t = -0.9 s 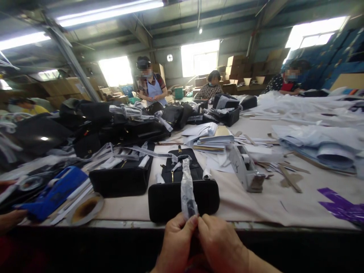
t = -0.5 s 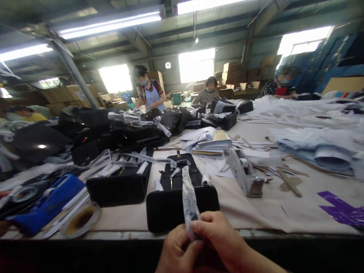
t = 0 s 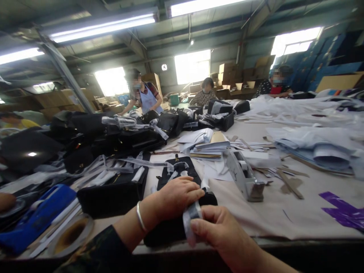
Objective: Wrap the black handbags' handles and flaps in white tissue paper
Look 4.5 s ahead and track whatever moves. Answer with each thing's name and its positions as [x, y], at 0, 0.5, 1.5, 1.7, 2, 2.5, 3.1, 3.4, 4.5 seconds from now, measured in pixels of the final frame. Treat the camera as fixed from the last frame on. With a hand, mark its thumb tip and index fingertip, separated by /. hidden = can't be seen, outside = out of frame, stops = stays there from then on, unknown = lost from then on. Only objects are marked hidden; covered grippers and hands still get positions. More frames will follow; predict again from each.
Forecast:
black handbag with wrapped strap: [177, 201] [183, 200] [177, 230] [177, 227] [178, 233] [177, 220] [176, 224] [180, 219] [183, 235]
left hand: [197, 200]/[206, 195] [194, 174]/[190, 176] [182, 223]/[179, 233] [184, 226]/[179, 228] [189, 225]/[188, 237] [182, 204]/[179, 209] [190, 230]/[189, 235] [184, 215]/[186, 222] [192, 217]/[198, 219]
right hand: [190, 226]/[196, 244] [190, 237]/[198, 252] [186, 247]/[184, 255] [191, 242]/[184, 248] [181, 204]/[194, 218] [187, 219]/[187, 225] [183, 216]/[189, 222] [192, 228]/[190, 234] [186, 213]/[190, 219]

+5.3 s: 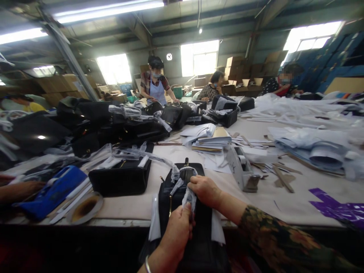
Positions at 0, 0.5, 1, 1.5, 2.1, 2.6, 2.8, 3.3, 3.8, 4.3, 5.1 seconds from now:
black handbag with wrapped strap: [185, 210] [183, 211] [182, 214] [181, 213] [183, 211] [185, 216] [184, 216] [179, 216] [177, 216] stops
left hand: [190, 199]/[193, 215] [195, 206]/[194, 220] [191, 207]/[193, 222] [187, 205]/[191, 220] [189, 203]/[193, 217] [195, 203]/[198, 216] [201, 205]/[205, 217] [209, 218]/[212, 225] [204, 222]/[207, 219] [212, 234]/[203, 222] [205, 225]/[207, 213]
right hand: [194, 189]/[191, 190] [191, 183]/[192, 187] [198, 178]/[198, 181] [190, 196]/[189, 196] [216, 202]/[226, 216] [211, 230]/[214, 229] [209, 233]/[214, 234] [207, 229]/[208, 237] [199, 211]/[204, 193] [193, 207]/[200, 194] [194, 205]/[202, 193]

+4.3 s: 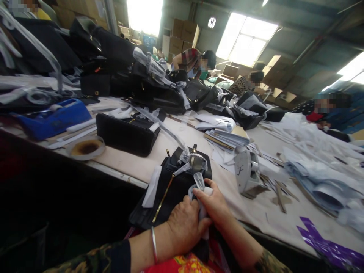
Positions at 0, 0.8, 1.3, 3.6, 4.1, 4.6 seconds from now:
black handbag with wrapped strap: [175, 191] [177, 193] [181, 193] hidden hidden [188, 173]
brown and white paper strip: hidden hidden hidden [262, 148] [280, 122] [220, 184]
left hand: [210, 220]/[199, 206] [207, 210]/[210, 201] [208, 206]/[209, 211] unknown
right hand: [196, 189]/[203, 180] [199, 188]/[207, 181] [207, 201]/[202, 195] [263, 154]/[264, 155] [276, 136]/[273, 136] [235, 197]/[236, 207]

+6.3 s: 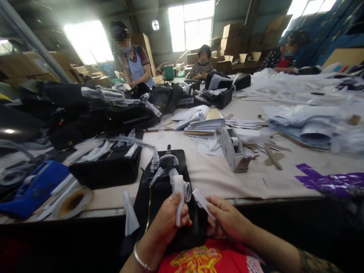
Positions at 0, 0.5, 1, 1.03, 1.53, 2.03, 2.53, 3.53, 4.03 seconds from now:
black handbag with wrapped strap: [163, 199] [160, 202] [147, 211] [147, 212] [146, 212] [146, 212] [149, 209] stops
brown and white paper strip: [205, 206] [187, 197] [178, 200] [177, 201] [175, 203] [173, 201] [185, 203] [172, 203] [172, 205]
left hand: [179, 191]/[185, 200] [182, 195]/[186, 201] [178, 200]/[185, 204] [177, 201]/[184, 205] [178, 201]/[185, 208] [179, 199]/[186, 208] [173, 199]/[185, 212] [183, 205]/[189, 219] [185, 206]/[185, 204]
right hand: [203, 205]/[203, 214] [184, 200]/[185, 206] unknown

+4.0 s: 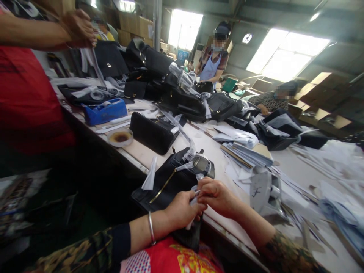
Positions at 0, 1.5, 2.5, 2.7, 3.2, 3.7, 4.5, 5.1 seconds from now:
brown and white paper strip: [196, 196] [199, 199] [204, 198] [204, 198] [206, 197] [205, 195] stops
left hand: [206, 206]/[204, 205] [207, 201]/[205, 210] [205, 192]/[204, 202] [207, 193]/[205, 200] stops
right hand: [197, 199]/[200, 204] [200, 206]/[202, 209] [210, 213]/[202, 199] [205, 206]/[206, 193] [207, 199]/[204, 196] [209, 197]/[205, 194] [202, 194]/[204, 200] [204, 192]/[204, 198]

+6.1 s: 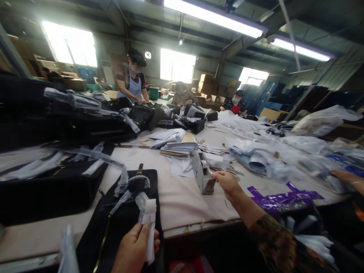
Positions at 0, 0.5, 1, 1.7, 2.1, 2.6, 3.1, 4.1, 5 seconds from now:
black handbag with wrapped strap: [122, 220] [121, 230] [112, 241] [113, 240] [114, 241] [119, 236] [121, 231] [112, 242] [106, 241]
piece of clear tape: [212, 175] [209, 200] [146, 224] [149, 223] [155, 221] [152, 221] [150, 217] hidden hidden
left hand: [156, 218]/[156, 228] [154, 218]/[156, 224] [150, 224]/[156, 230] [149, 227]/[155, 230] [151, 226]/[156, 226] [152, 223]/[156, 228] [149, 222]/[153, 227] [150, 224]/[157, 223] [138, 232]/[139, 217]
right hand: [212, 175]/[212, 177] [207, 194]/[211, 199] [143, 226]/[149, 235] [147, 221]/[159, 227] [156, 225]/[155, 227] [154, 222]/[157, 223] [152, 220]/[155, 222] [150, 215]/[151, 221] [138, 230]/[140, 221]

